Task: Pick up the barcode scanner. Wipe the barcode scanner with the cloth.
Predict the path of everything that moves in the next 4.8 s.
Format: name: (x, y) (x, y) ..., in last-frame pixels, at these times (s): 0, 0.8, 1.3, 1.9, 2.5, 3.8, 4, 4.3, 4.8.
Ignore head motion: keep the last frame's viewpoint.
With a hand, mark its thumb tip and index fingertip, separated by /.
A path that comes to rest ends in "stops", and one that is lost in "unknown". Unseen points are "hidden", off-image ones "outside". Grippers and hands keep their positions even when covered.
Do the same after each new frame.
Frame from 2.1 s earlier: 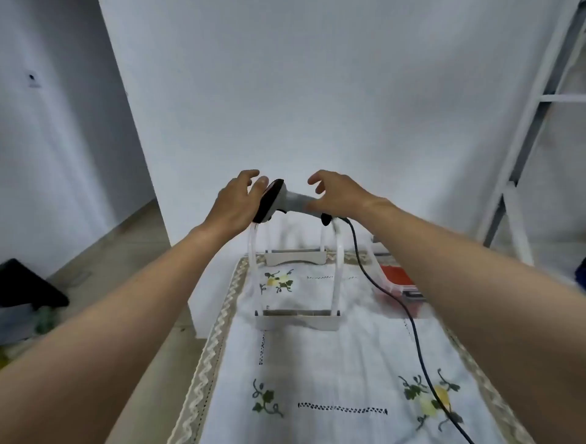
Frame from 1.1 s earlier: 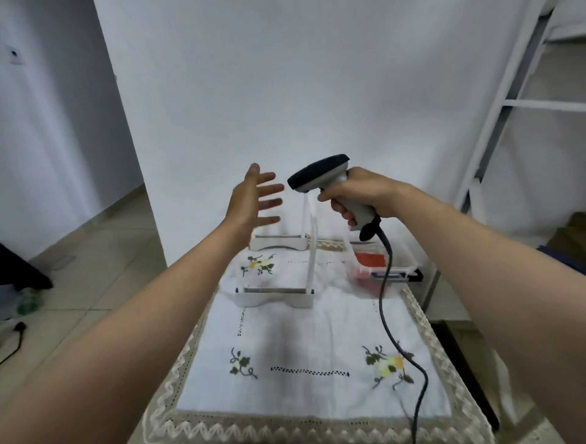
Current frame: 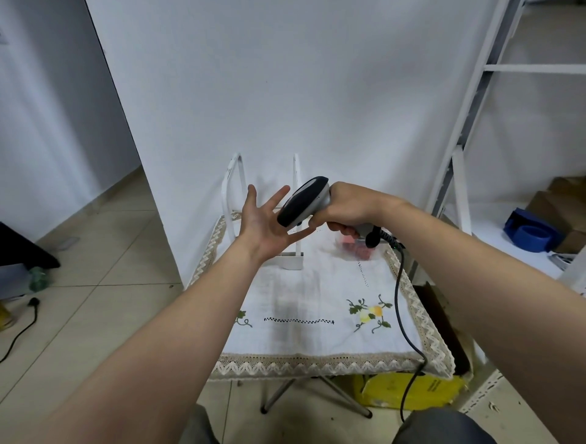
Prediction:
grey and black barcode scanner: (320, 203) (322, 203) (317, 205) (320, 203) (352, 196) (343, 195) (344, 195) (345, 194) (336, 184)
orange-red cloth: (355, 245) (355, 245) (355, 245) (355, 245) (355, 245) (355, 245) (362, 237) (361, 230) (361, 178)
left hand: (257, 186)/(292, 192) (260, 186)/(296, 192) (256, 188)/(290, 194) (259, 189)/(290, 196) (364, 219)/(358, 224) (352, 207)/(348, 213) (352, 208)/(349, 213) (353, 208)/(350, 213) (344, 205)/(343, 206)
right hand: (314, 226)/(325, 224) (317, 227)/(328, 225) (313, 227)/(323, 226) (312, 223)/(323, 224) (340, 189)/(341, 194) (345, 219)/(350, 225) (345, 232)/(352, 232) (357, 208)/(360, 211) (367, 165)/(366, 165)

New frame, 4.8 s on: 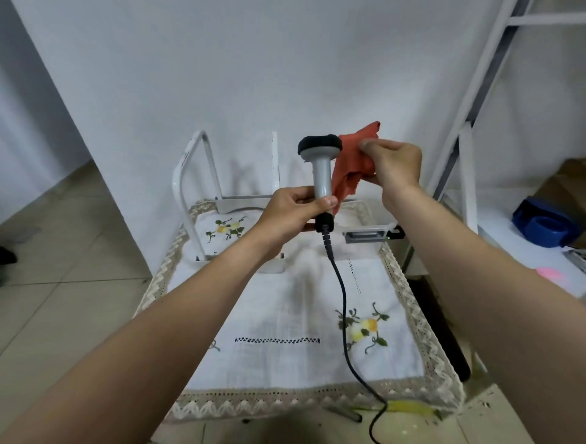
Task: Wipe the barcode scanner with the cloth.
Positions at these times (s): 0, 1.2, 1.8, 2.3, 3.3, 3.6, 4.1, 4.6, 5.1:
grey and black barcode scanner: (321, 174) (286, 262) (282, 261) (278, 261) (288, 261) (284, 256) (287, 267) (295, 270) (304, 271)
orange-red cloth: (353, 163) (306, 299) (303, 298) (301, 297) (315, 279) (319, 299) (320, 305) (319, 309) (326, 312)
left hand: (332, 203)/(331, 202) (289, 297)/(293, 284) (284, 289)/(290, 283) (286, 293)/(286, 284) (293, 291)/(303, 287) (290, 286)/(300, 280) (302, 305)/(302, 290) (303, 320)/(303, 296) (307, 326)/(305, 297)
right hand: (361, 147)/(361, 147) (313, 269)/(319, 263) (311, 273)/(319, 286) (309, 273)/(321, 289) (322, 250)/(309, 251) (335, 247)/(323, 254) (310, 275)/(308, 265) (315, 266)/(305, 266) (319, 267)/(304, 264)

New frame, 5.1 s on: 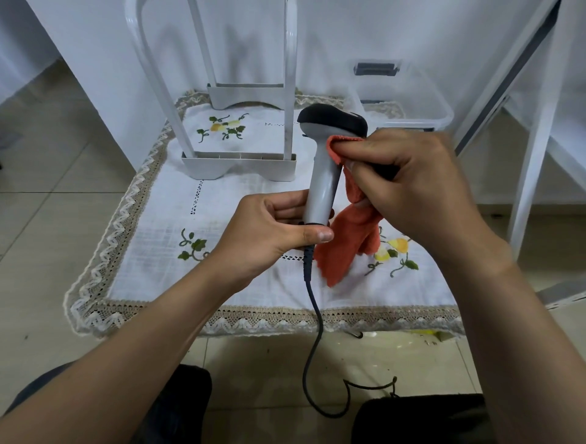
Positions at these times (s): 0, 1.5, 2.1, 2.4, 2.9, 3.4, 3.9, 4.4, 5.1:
grey and black barcode scanner: (326, 165) (322, 168) (322, 167) (318, 166) (315, 167) (319, 168) (317, 167) (319, 167) (314, 164)
orange-red cloth: (349, 225) (350, 231) (351, 227) (348, 227) (345, 235) (349, 229) (346, 238) (348, 231) (343, 238)
right hand: (352, 156)/(330, 151) (347, 168)/(325, 162) (348, 165)/(324, 158) (346, 168)/(324, 166) (337, 180)/(315, 178) (341, 171)/(323, 167) (336, 188)/(315, 184) (336, 175)/(318, 169) (332, 192)/(311, 187)

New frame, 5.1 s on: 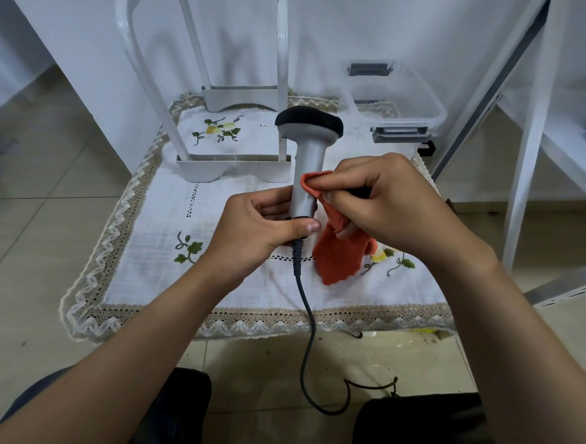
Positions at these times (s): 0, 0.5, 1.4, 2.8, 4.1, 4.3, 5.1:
grey and black barcode scanner: (308, 165) (310, 168) (306, 166) (323, 169) (326, 171) (321, 171) (319, 171)
orange-red cloth: (338, 238) (338, 249) (337, 245) (348, 220) (351, 222) (345, 231) (343, 238)
left hand: (317, 229)/(314, 197) (315, 231)/(314, 198) (314, 228)/(312, 197) (321, 235)/(327, 212) (323, 237)/(328, 213) (319, 235)/(325, 210) (319, 230)/(323, 207)
right hand: (326, 192)/(304, 188) (326, 202)/(301, 200) (322, 197)/(298, 192) (345, 160)/(330, 142) (350, 165)/(334, 148) (341, 180)/(324, 166) (336, 188)/(318, 177)

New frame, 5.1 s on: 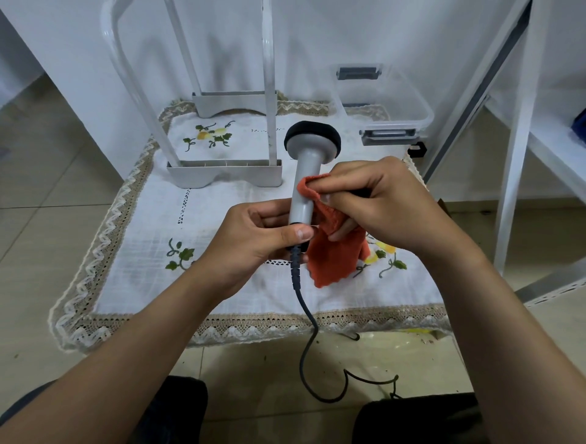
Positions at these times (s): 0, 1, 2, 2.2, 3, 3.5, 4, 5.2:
grey and black barcode scanner: (307, 175) (304, 175) (299, 171) (300, 169) (294, 166) (295, 168) (315, 185) (303, 185)
orange-red cloth: (332, 242) (334, 243) (331, 246) (329, 249) (328, 244) (327, 249) (345, 228) (336, 240)
left hand: (308, 234)/(312, 211) (308, 233)/(313, 214) (301, 224)/(309, 210) (302, 224)/(312, 210) (299, 212)/(306, 210) (296, 218)/(306, 207) (318, 241)/(318, 223) (313, 237)/(311, 221)
right hand: (324, 191)/(306, 181) (322, 194)/(306, 182) (320, 199)/(301, 188) (319, 208)/(299, 198) (316, 200)/(296, 183) (313, 207)/(291, 196) (335, 168)/(318, 159) (319, 188)/(296, 181)

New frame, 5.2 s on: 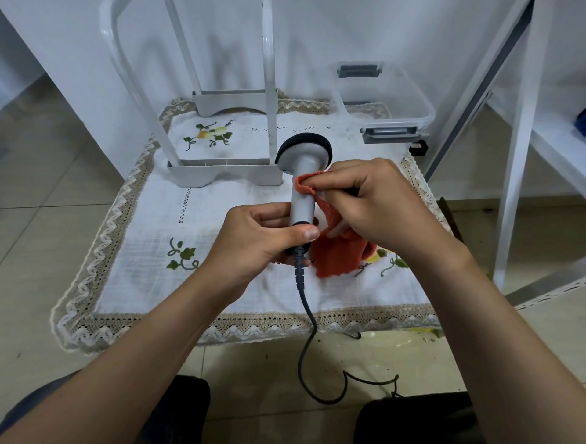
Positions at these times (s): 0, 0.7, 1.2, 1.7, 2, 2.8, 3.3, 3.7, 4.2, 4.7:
grey and black barcode scanner: (304, 183) (292, 162) (309, 167) (318, 171) (319, 176) (314, 172) (312, 165) (309, 164) (312, 173) (316, 179)
orange-red cloth: (338, 239) (337, 223) (347, 218) (349, 221) (350, 222) (345, 233) (349, 223) (347, 226) (342, 231) (341, 236)
left hand: (315, 236)/(313, 219) (296, 213)/(304, 206) (306, 215)/(301, 200) (308, 213)/(306, 201) (308, 214)/(305, 204) (299, 210)/(303, 200) (296, 207)/(309, 210) (295, 205)/(311, 207) (299, 205)/(314, 211) (299, 215)/(285, 217)
right hand: (320, 187)/(297, 180) (333, 183)/(318, 173) (341, 161)/(334, 132) (342, 165)/(328, 145) (340, 171)/(327, 149) (332, 182)/(316, 164) (341, 172)/(327, 152) (338, 172)/(322, 154) (334, 175)/(313, 160) (330, 182)/(310, 169)

